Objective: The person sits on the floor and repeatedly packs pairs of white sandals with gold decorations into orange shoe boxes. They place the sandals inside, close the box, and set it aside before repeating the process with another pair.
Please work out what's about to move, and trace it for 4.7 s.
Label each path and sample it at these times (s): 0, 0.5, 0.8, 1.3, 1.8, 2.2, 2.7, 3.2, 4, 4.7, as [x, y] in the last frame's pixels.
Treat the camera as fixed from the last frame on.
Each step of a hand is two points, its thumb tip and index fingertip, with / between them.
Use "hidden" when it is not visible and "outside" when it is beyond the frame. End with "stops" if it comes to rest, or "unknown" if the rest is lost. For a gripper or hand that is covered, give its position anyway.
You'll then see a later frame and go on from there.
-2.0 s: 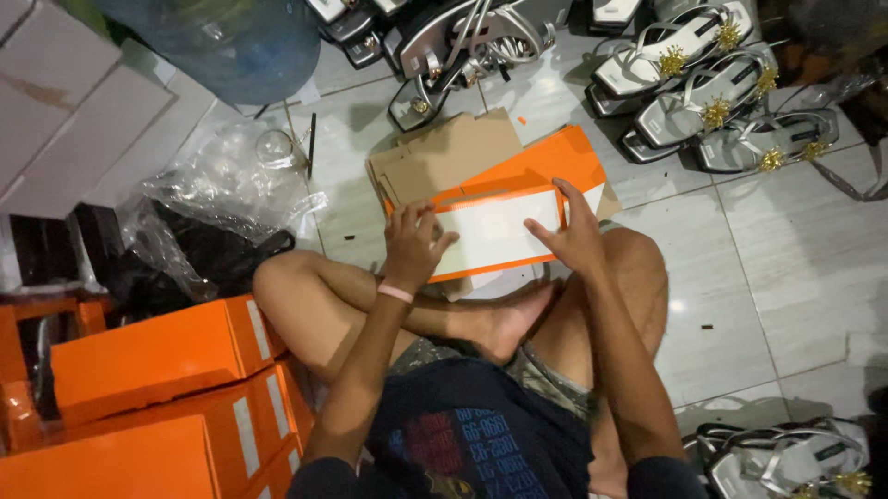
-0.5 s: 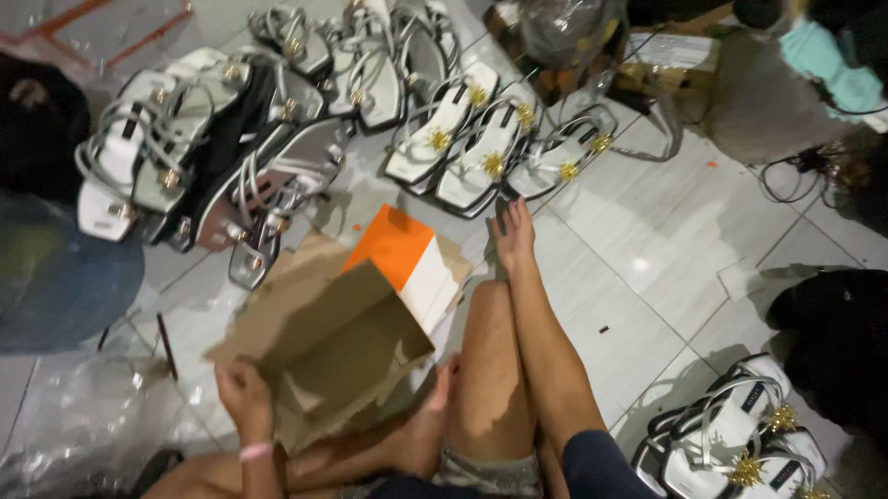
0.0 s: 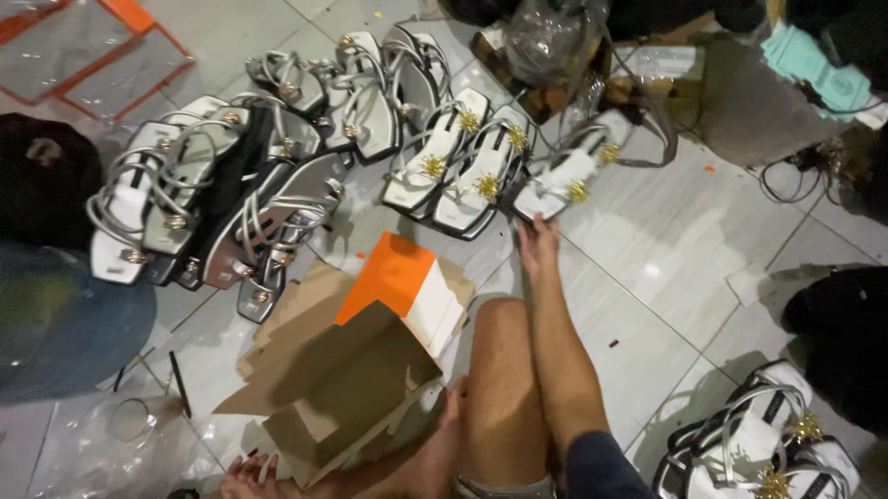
orange shoe box: [340, 391] [350, 376] [282, 430] [282, 430] [282, 430] [282, 430] [291, 432] [326, 407] [301, 429] [316, 428]
white sandal with gold flower: [572, 169] [628, 279] [477, 342] [505, 312] [433, 360] [315, 427] [288, 444] [288, 444] [288, 444] hidden
white sandal with gold flower: [566, 187] [599, 177] [357, 347] [336, 386] [370, 389] [363, 415] [363, 415] [363, 415] hidden hidden
left hand: [245, 428]/[241, 426] [293, 431]/[292, 394] [250, 447]/[283, 387] [278, 423]/[274, 402] [340, 413]/[324, 365] [314, 424]/[311, 396] [320, 428]/[310, 406] [323, 441]/[309, 418] [340, 431]/[292, 396] [331, 446]/[316, 425]
right hand: [536, 200]/[542, 190] [631, 327]/[613, 282] [532, 342]/[512, 318] [572, 313]/[548, 305] [507, 343]/[495, 328] [428, 376]/[389, 370] [413, 365]/[398, 352] [447, 375]/[416, 321] [356, 391]/[343, 347] [406, 413]/[368, 400]

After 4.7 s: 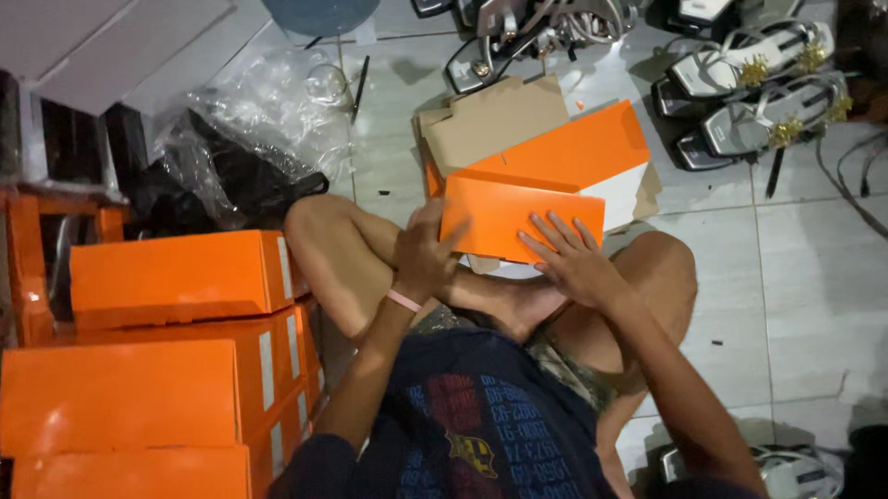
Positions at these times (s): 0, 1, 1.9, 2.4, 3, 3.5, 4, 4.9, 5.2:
orange shoe box: [522, 219] [516, 214] [518, 212] [513, 206] [463, 189] [86, 282] [134, 281] stops
orange shoe box: [555, 155] [555, 155] [555, 155] [555, 155] [555, 155] [555, 155] [555, 155] [533, 169] [536, 169]
left hand: [465, 243]/[471, 218] [505, 265]/[500, 259] [503, 254]/[505, 250] [516, 255]/[515, 247] [453, 257]/[449, 252] [483, 276]/[476, 251] [476, 277]/[474, 252] [505, 232]/[531, 219] [522, 235]/[539, 225]
right hand: [540, 267]/[522, 233] [526, 270]/[526, 258] [526, 259]/[535, 249] [534, 254]/[530, 242] [486, 228]/[479, 153] [187, 336]/[117, 298] [186, 395]/[116, 386] [515, 295]/[510, 282] [509, 306]/[506, 287]

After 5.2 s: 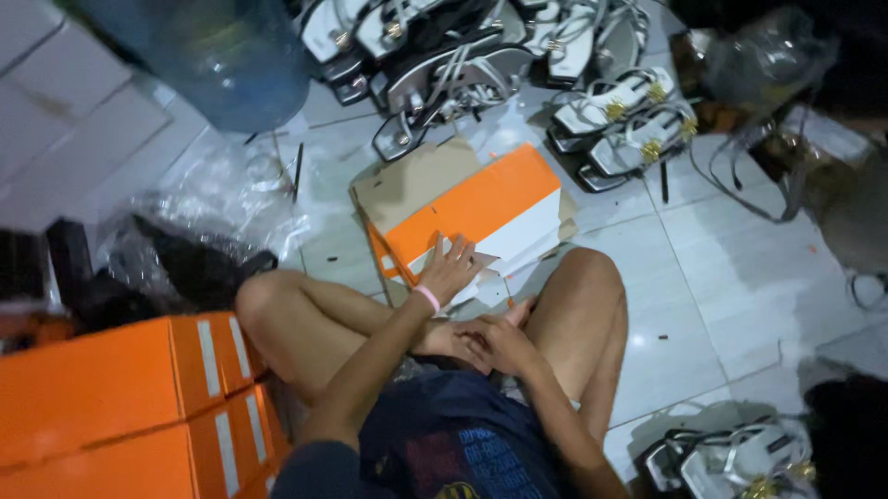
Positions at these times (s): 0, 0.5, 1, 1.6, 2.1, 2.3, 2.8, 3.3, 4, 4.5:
orange shoe box: [469, 215] [442, 256] [456, 261] [458, 265] [463, 264] [449, 266] [433, 236] [429, 241] [472, 234] [453, 225]
white sandal with gold flower: [721, 446] [721, 446] [721, 446] [721, 446] [721, 446] [721, 446] [721, 446] [737, 466] [691, 381] [532, 305]
white sandal with gold flower: hidden hidden hidden hidden hidden hidden [707, 459] [687, 459] [728, 299] [442, 267]
left hand: [468, 274]/[481, 262] [375, 263]/[348, 233] [422, 272]/[421, 245] [424, 272]/[413, 248] [429, 254]/[413, 243] [339, 241]/[360, 237] [382, 194]/[387, 207] [335, 234]/[341, 238] [405, 256]/[410, 249] [404, 258]/[404, 238]
right hand: [470, 341]/[463, 324] [479, 288]/[504, 278] [487, 252]/[493, 241] [505, 271]/[503, 253] [499, 256]/[523, 219] [528, 259]/[541, 254] [514, 303]/[530, 272] outside/[682, 489] [678, 439]/[686, 419] [600, 322]/[587, 304]

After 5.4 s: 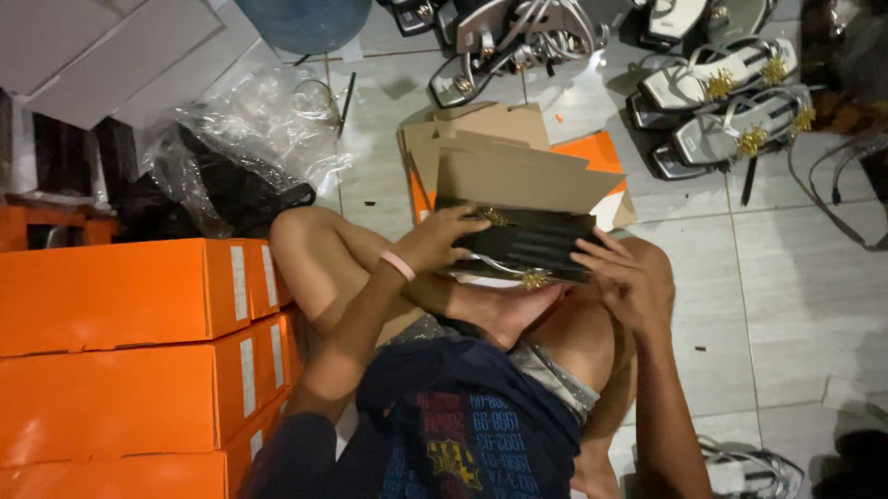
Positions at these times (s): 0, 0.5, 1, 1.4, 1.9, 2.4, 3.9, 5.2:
orange shoe box: [516, 208] [516, 208] [516, 208] [516, 208] [516, 208] [516, 208] [504, 188] [501, 197]
white sandal with gold flower: [534, 252] [589, 257] [699, 331] [676, 303] [639, 295] [628, 283] [498, 206] [498, 206]
white sandal with gold flower: [506, 226] [500, 234] [503, 244] [502, 244] [499, 243] [500, 244] [492, 234] hidden
left hand: [473, 257]/[492, 218] [516, 256]/[509, 224] [519, 290]/[511, 265] [533, 289]/[521, 254] [537, 280]/[524, 245] [535, 278]/[519, 271] [438, 231]/[437, 176] [453, 227]/[419, 171]
right hand: [596, 275]/[575, 256] [664, 273]/[669, 253] [730, 391]/[749, 384] [714, 363]/[729, 354] [692, 337]/[705, 326] [677, 329]/[690, 317] [570, 251]/[579, 197] [480, 170]/[477, 120]

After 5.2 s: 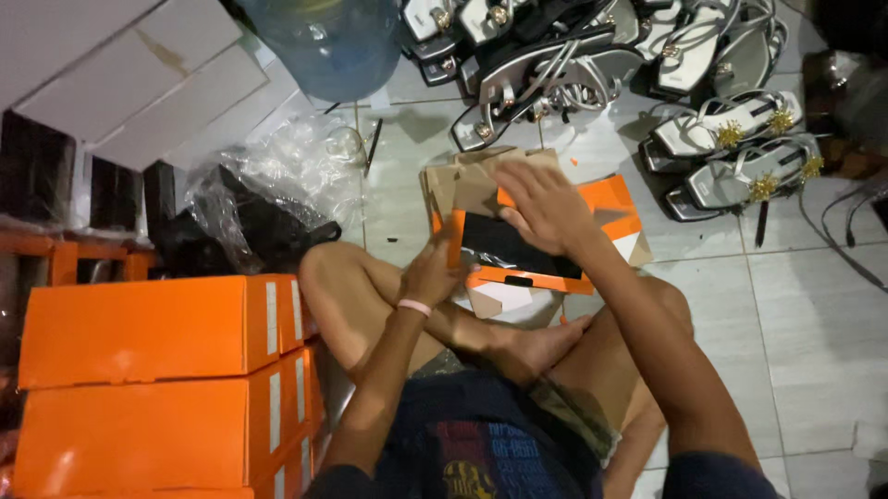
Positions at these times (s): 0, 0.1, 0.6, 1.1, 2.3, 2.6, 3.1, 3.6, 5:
orange shoe box: [524, 243] [514, 252] [521, 250] [518, 254] [516, 235] [484, 219] [135, 280] [141, 319] [141, 319]
orange shoe box: [604, 208] [604, 208] [604, 208] [604, 208] [604, 208] [604, 208] [604, 208] [604, 208] [515, 259]
left hand: [473, 265]/[441, 212] [472, 262]/[430, 215] [488, 289]/[495, 274] [502, 297]/[499, 288] [517, 287]/[520, 283] [486, 318]/[490, 302] [483, 325]/[489, 296] [505, 278]/[523, 263] [480, 256]/[488, 238]
right hand: [502, 214]/[499, 168] [517, 254]/[509, 213] [545, 299]/[529, 266] [530, 307]/[529, 291] [534, 284]/[525, 228] [489, 263]/[479, 196] [137, 363]/[66, 279] [457, 290]/[459, 262] [557, 253]/[563, 238]

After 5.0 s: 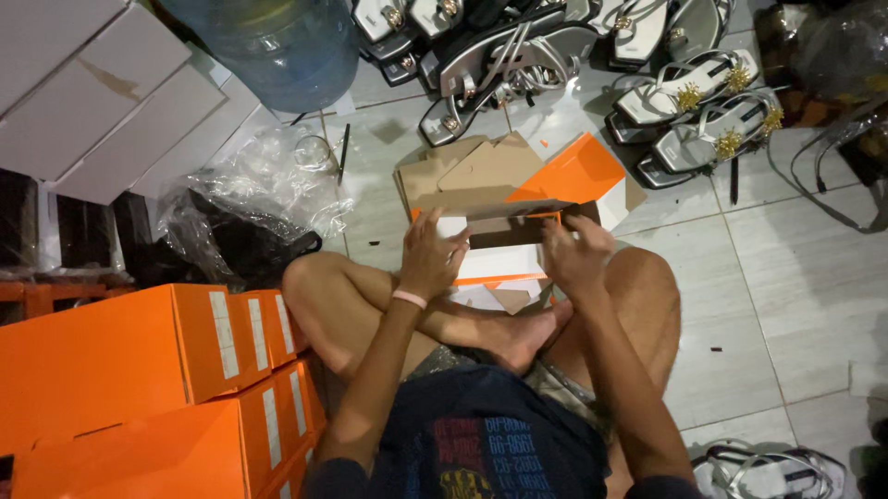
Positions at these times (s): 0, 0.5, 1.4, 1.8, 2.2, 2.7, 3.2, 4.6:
orange shoe box: [499, 247] [503, 246] [503, 243] [491, 220] [478, 233] [505, 237] stops
pair of white sandals with gold flowers: [756, 478] [756, 478] [756, 478] [756, 478] [756, 478] [756, 478] outside [541, 301]
left hand: [464, 249]/[470, 230] [473, 250]/[458, 214] [386, 203]/[379, 188] [404, 177]/[433, 175] [398, 208]/[388, 197] [455, 291]/[442, 283] [452, 296]/[449, 298] [461, 325]/[468, 305]
right hand: [541, 236]/[544, 220] [551, 265]/[551, 241] [581, 262]/[606, 256] [567, 277]/[591, 245] [599, 318]/[620, 295] outside outside [635, 308]/[634, 289]

